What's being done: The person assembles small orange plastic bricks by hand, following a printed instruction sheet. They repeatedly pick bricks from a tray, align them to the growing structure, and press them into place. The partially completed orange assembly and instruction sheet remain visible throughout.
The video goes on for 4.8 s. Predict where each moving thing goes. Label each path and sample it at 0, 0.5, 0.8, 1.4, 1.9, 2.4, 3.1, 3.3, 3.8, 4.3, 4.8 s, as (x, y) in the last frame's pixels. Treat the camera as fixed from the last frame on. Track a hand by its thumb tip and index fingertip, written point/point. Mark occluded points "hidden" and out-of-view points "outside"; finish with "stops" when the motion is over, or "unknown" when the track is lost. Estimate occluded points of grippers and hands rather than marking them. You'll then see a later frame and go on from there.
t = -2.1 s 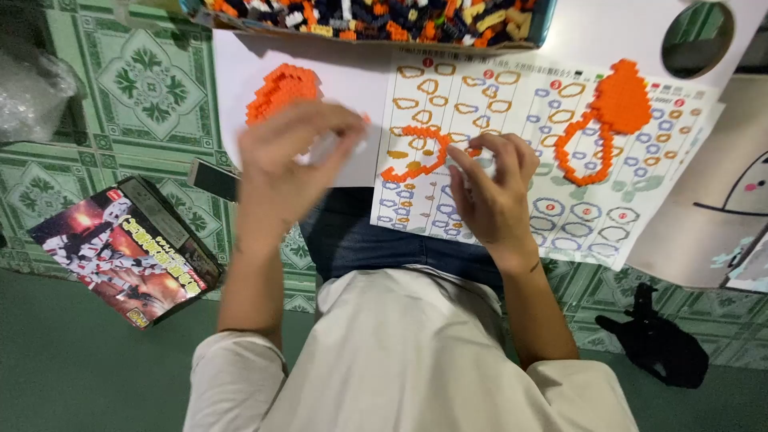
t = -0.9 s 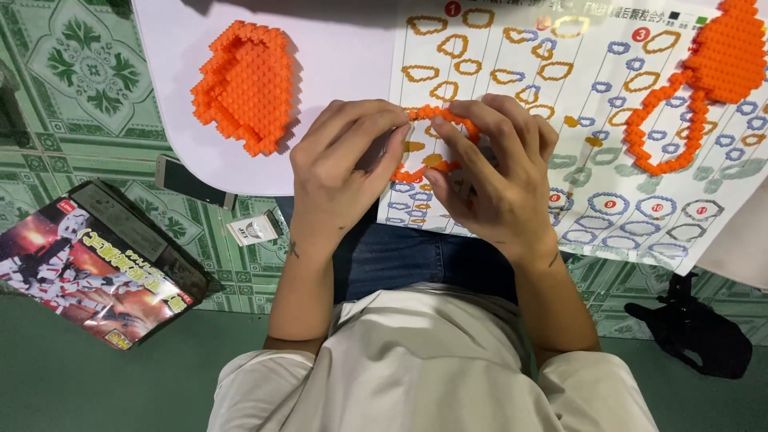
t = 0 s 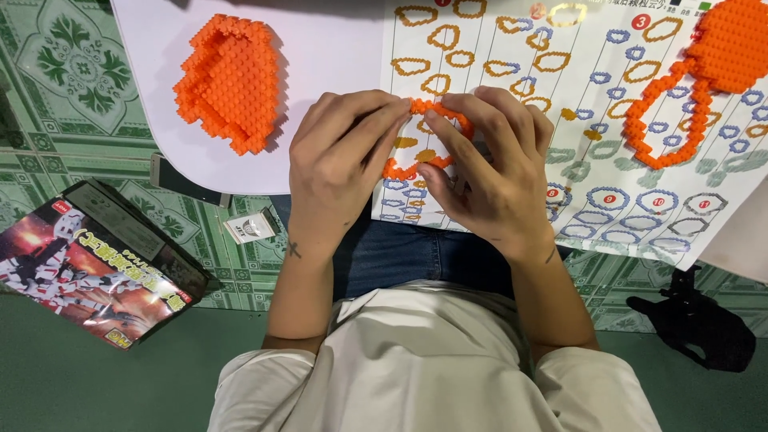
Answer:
small orange brick: hidden hidden hidden hidden hidden hidden hidden hidden outside (357, 130) hidden
left hand: (406, 113)/(406, 102) (406, 113)/(406, 100) (397, 113)/(407, 103) (386, 116)/(403, 100) (394, 111)/(403, 104) (422, 123)/(413, 93) outside outside outside (352, 150)/(368, 123) (271, 1)/outside
right hand: (422, 156)/(427, 118) (421, 157)/(427, 116) (419, 156)/(425, 117) (419, 159)/(427, 114) (419, 158)/(428, 115) (423, 153)/(426, 110) (442, 149)/(443, 115) (440, 148)/(444, 114) (450, 155)/(452, 114) (357, 138)/(344, 111) outside

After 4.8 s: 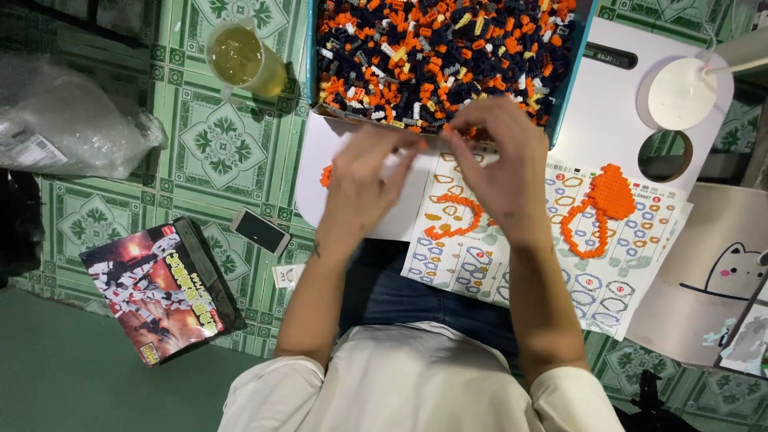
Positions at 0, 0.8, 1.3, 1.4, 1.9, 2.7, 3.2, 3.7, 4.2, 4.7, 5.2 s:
left hand: (416, 148)/(419, 142) (344, 94)/(353, 70) (345, 92)/(358, 88) (346, 93)/(359, 88) (346, 92)/(359, 84) (424, 83)/(424, 56) (393, 73)/(392, 51) (363, 79)/(364, 44) (367, 67)/(368, 49) (328, 42)/(352, 34) (314, 56)/(341, 36)
right hand: (446, 131)/(448, 128) (424, 59)/(414, 44) (461, 30)/(466, 24) (473, 18)/(462, 17) (427, 70)/(434, 49) (478, 57)/outside (496, 50)/outside (448, 79)/(448, 50) (447, 64)/(449, 49) (384, 116)/(370, 90) (405, 70)/(385, 29)

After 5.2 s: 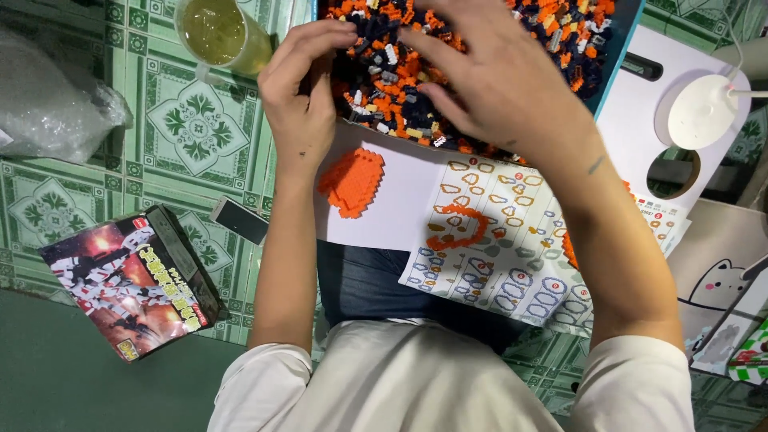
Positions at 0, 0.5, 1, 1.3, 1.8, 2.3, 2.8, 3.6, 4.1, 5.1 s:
small orange brick: hidden hidden hidden (447, 247) (440, 223) (441, 215) (448, 214) (456, 213) (456, 213) (450, 214)
left hand: (320, 59)/(355, 39) (320, 52)/(351, 44) (348, 91)/(350, 84) (444, 253)/(454, 242) (436, 226)/(436, 223) (435, 217)/(437, 216) (443, 218)/(444, 215) (449, 214)/(453, 213) (449, 216)/(453, 214) (451, 222)/(456, 213)
right hand: (425, 79)/(406, 31) (396, 67)/(415, 65) (446, 92)/(455, 107) (447, 244)/(451, 239) (454, 253)/(464, 222) (461, 247)/(469, 226) (461, 241)/(468, 225) stops

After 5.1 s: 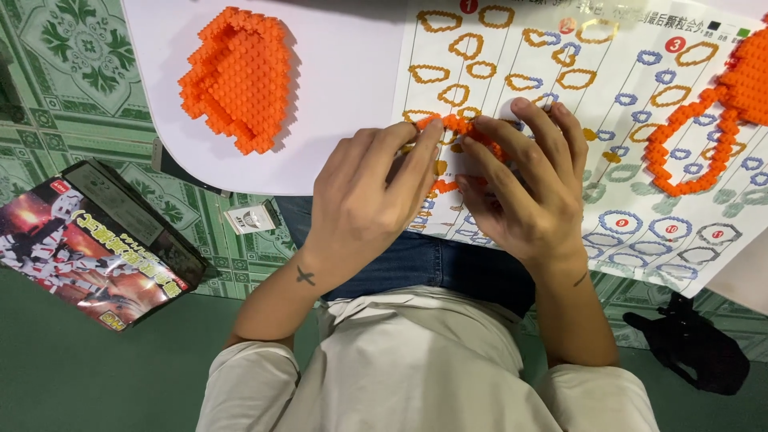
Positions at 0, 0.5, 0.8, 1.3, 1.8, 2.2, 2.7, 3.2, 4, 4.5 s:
open ring of orange bricks: (460, 154) (462, 153) (460, 152) (457, 152) (467, 156) (480, 159) (498, 163) stops
small orange brick: hidden hidden hidden (529, 148) (547, 124) hidden hidden hidden hidden hidden
left hand: (431, 138)/(437, 120) (431, 142)/(436, 118) (427, 135)/(437, 117) (417, 137)/(434, 117) (427, 124)/(445, 115) (434, 135)/(456, 122) outside unknown
right hand: (459, 166)/(465, 142) (461, 167)/(466, 141) (467, 164)/(466, 142) (535, 144)/(542, 126) (556, 134)/(552, 114) (520, 142)/(521, 119) (539, 156)/(537, 136) (537, 155)/(538, 135) (751, 53)/outside outside

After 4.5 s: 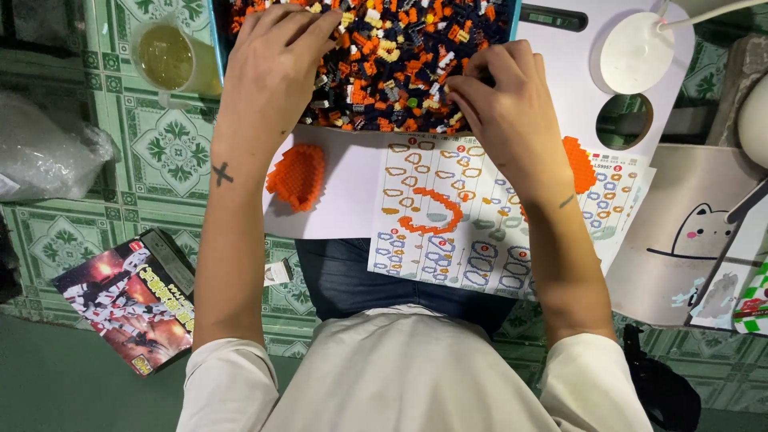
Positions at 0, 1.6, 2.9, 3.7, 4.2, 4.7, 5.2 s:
open ring of orange bricks: (432, 211) (432, 211) (409, 208) stops
small orange brick: hidden (352, 61) (369, 187) (393, 191) (398, 192) (398, 190) hidden
left hand: (321, 36)/(334, 13) (344, 63)/(338, 46) (367, 191)/(368, 184) (390, 194)/(388, 190) (393, 193)/(393, 189) (392, 192)/(391, 192) (387, 193)/(390, 191)
right hand: (450, 88)/(455, 79) (485, 186)/(486, 171) (408, 218)/(407, 201) stops

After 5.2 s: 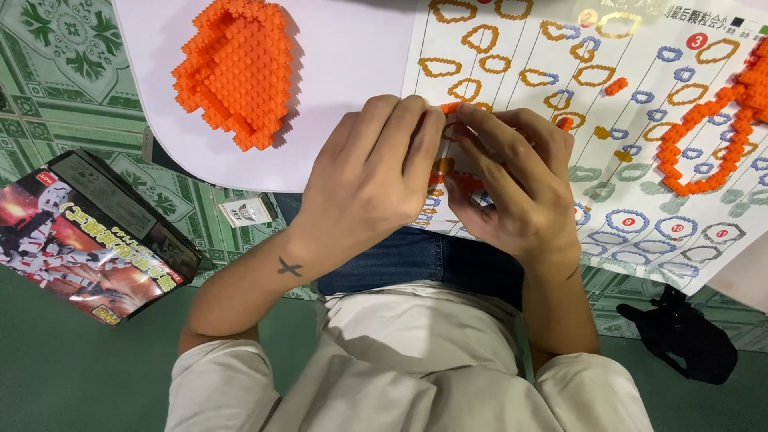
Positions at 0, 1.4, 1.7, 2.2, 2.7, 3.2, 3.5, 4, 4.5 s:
open ring of orange bricks: (456, 146) (436, 169) (443, 167) (433, 155) (420, 154) stops
small orange brick: (616, 86) hidden hidden (511, 125) (464, 123) (465, 119) hidden hidden hidden
left hand: (423, 115)/(429, 112) (388, 111)/(430, 107) (443, 113)/(450, 90) (466, 165)/(448, 140) (450, 167)/(440, 145) (454, 168)/(442, 142) (459, 172)/(445, 137) (450, 169)/(435, 148) (448, 167)/(434, 149)
right hand: (449, 162)/(456, 138) (565, 115)/(558, 98) (569, 112)/(564, 97) (509, 139)/(517, 132) (470, 133)/(469, 127) (467, 140)/(471, 127) (475, 134)/(476, 125) stops

